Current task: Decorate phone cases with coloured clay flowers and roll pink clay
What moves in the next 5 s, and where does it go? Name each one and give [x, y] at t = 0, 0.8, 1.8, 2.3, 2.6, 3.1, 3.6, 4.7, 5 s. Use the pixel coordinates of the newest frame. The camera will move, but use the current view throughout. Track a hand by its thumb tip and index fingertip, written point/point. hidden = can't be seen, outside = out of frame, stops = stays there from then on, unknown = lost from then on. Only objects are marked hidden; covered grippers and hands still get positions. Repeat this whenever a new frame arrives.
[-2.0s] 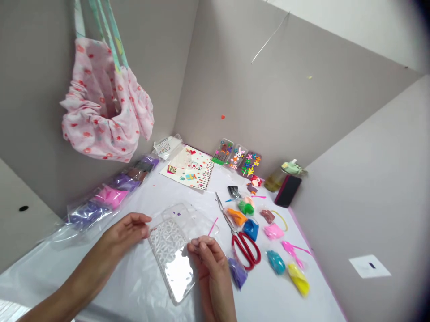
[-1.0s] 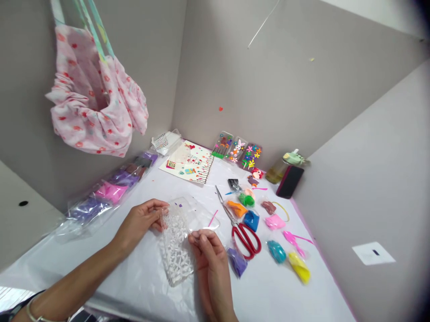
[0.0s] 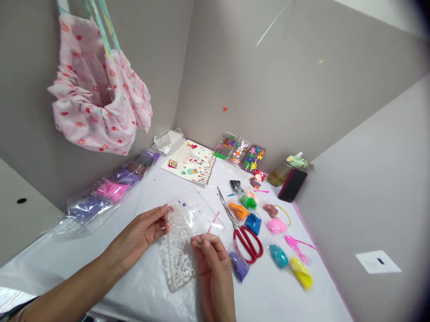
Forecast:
clear transparent phone case: [193, 224] [191, 225] [191, 225] [191, 227] [171, 238] [197, 224] [195, 222] [201, 228] [196, 230]
left hand: [170, 209]/[172, 209] [169, 210]/[161, 219] unknown
right hand: [205, 238]/[204, 241] [204, 242]/[202, 245] [204, 243]/[203, 245] [202, 245]/[202, 246] [200, 247]/[199, 254] [217, 247]/[208, 222] [206, 233]/[201, 228] [197, 234]/[191, 238] [193, 240]/[185, 246]

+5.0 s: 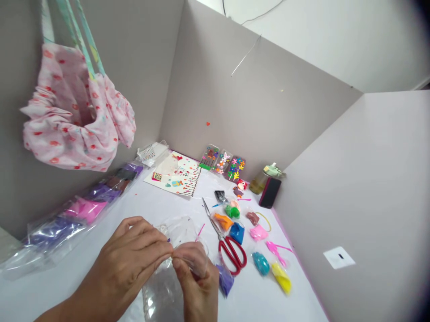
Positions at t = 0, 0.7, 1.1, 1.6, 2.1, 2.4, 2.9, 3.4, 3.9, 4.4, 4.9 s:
left hand: [166, 252]/[174, 257] [165, 246]/[170, 252] [161, 251]/[169, 260] [162, 246]/[167, 255] [159, 250]/[161, 258] [156, 248]/[154, 257] [155, 236]/[157, 239] [162, 237]/[165, 244] [157, 236]/[157, 241] [162, 236]/[162, 243] [166, 239]/[168, 244]
right hand: [176, 257]/[168, 264] [174, 257]/[169, 261] [171, 258]/[164, 262] [171, 257]/[166, 260] [170, 259]/[167, 260] [174, 256]/[172, 255] [173, 256]/[173, 240] [169, 261]/[166, 244] [174, 257]/[174, 240] [171, 258]/[169, 243] [171, 257]/[170, 241]

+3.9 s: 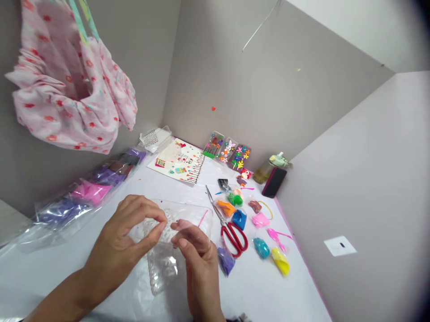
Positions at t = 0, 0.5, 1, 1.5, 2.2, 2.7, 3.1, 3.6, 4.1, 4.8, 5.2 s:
clear transparent phone case: [180, 228] [179, 230] [179, 231] [180, 225] [180, 226] [178, 235] [179, 238] [185, 230] [178, 238] [181, 231] [192, 227]
left hand: [162, 219]/[162, 223] [167, 219]/[167, 226] [171, 222]/[173, 227] [163, 221]/[163, 228] [158, 216]/[155, 223] [167, 217]/[169, 222] [168, 220]/[170, 226] [169, 220]/[171, 224] [170, 220]/[174, 226] [161, 218]/[156, 227] [139, 203]/[138, 208]
right hand: [179, 239]/[178, 224] [176, 239]/[174, 226] [176, 239]/[174, 224] [179, 239]/[178, 225] [177, 240]/[176, 226] [176, 242]/[174, 223] [176, 239]/[170, 228] [195, 230]/[187, 222] [183, 242]/[173, 223] [193, 229]/[189, 222] [208, 223]/[205, 218]

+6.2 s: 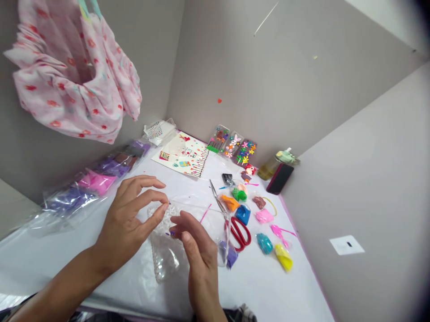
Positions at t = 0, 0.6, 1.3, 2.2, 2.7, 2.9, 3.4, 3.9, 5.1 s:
clear transparent phone case: [196, 230] [196, 224] [200, 227] [196, 226] [199, 222] [199, 222] [200, 220] [203, 220] [207, 224]
left hand: [163, 201]/[167, 204] [161, 202]/[157, 209] [165, 202]/[162, 208] [166, 207]/[165, 214] [146, 192]/[149, 204] [145, 195]/[148, 213] [160, 204]/[171, 202] [176, 223]/[178, 229] [179, 219]/[185, 220]
right hand: [185, 231]/[179, 214] [190, 227]/[186, 212] [192, 231]/[186, 215] [194, 226]/[190, 211] [203, 222]/[200, 209] [202, 222]/[199, 209] [206, 219]/[201, 207] [208, 216]/[201, 205] [195, 225]/[200, 205]

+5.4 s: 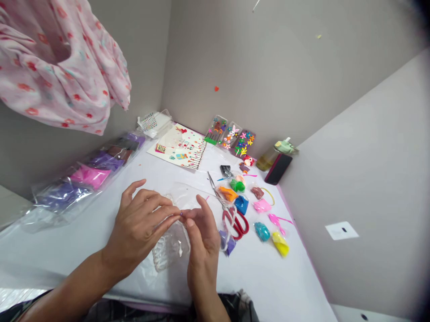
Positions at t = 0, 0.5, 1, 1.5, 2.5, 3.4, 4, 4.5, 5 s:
clear transparent phone case: [204, 216] [203, 215] [203, 212] [209, 215] [205, 211] [205, 212] [207, 205] [210, 206] [203, 222]
left hand: [174, 210]/[180, 211] [174, 212]/[177, 215] [164, 206]/[165, 208] [171, 208]/[178, 209] [165, 208]/[164, 212] [166, 210]/[168, 216] [149, 195]/[153, 198] [172, 210]/[176, 212] [171, 213]/[174, 216]
right hand: [190, 217]/[196, 198] [186, 218]/[194, 201] [183, 217]/[186, 206] [184, 219]/[187, 208] [184, 217]/[186, 208] [183, 220]/[185, 208] [196, 212]/[197, 204] [193, 214]/[193, 205] [185, 223]/[181, 213]

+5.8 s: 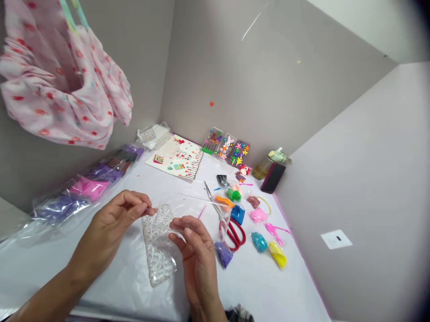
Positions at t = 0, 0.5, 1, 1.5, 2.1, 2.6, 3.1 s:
clear transparent phone case: [198, 217] [191, 216] [195, 214] [203, 217] [210, 214] [203, 190] [203, 195]
left hand: [148, 203]/[143, 211] [137, 192]/[137, 195] [147, 198]/[142, 192] [145, 201]/[142, 196] [179, 204]/[170, 210] [198, 155]/[190, 159] [174, 150]/[175, 153]
right hand: [185, 227]/[184, 221] [187, 223]/[186, 215] [188, 226]/[188, 217] [195, 223]/[196, 214] [197, 227]/[197, 215] [216, 213]/[215, 204] [214, 201]/[217, 200]

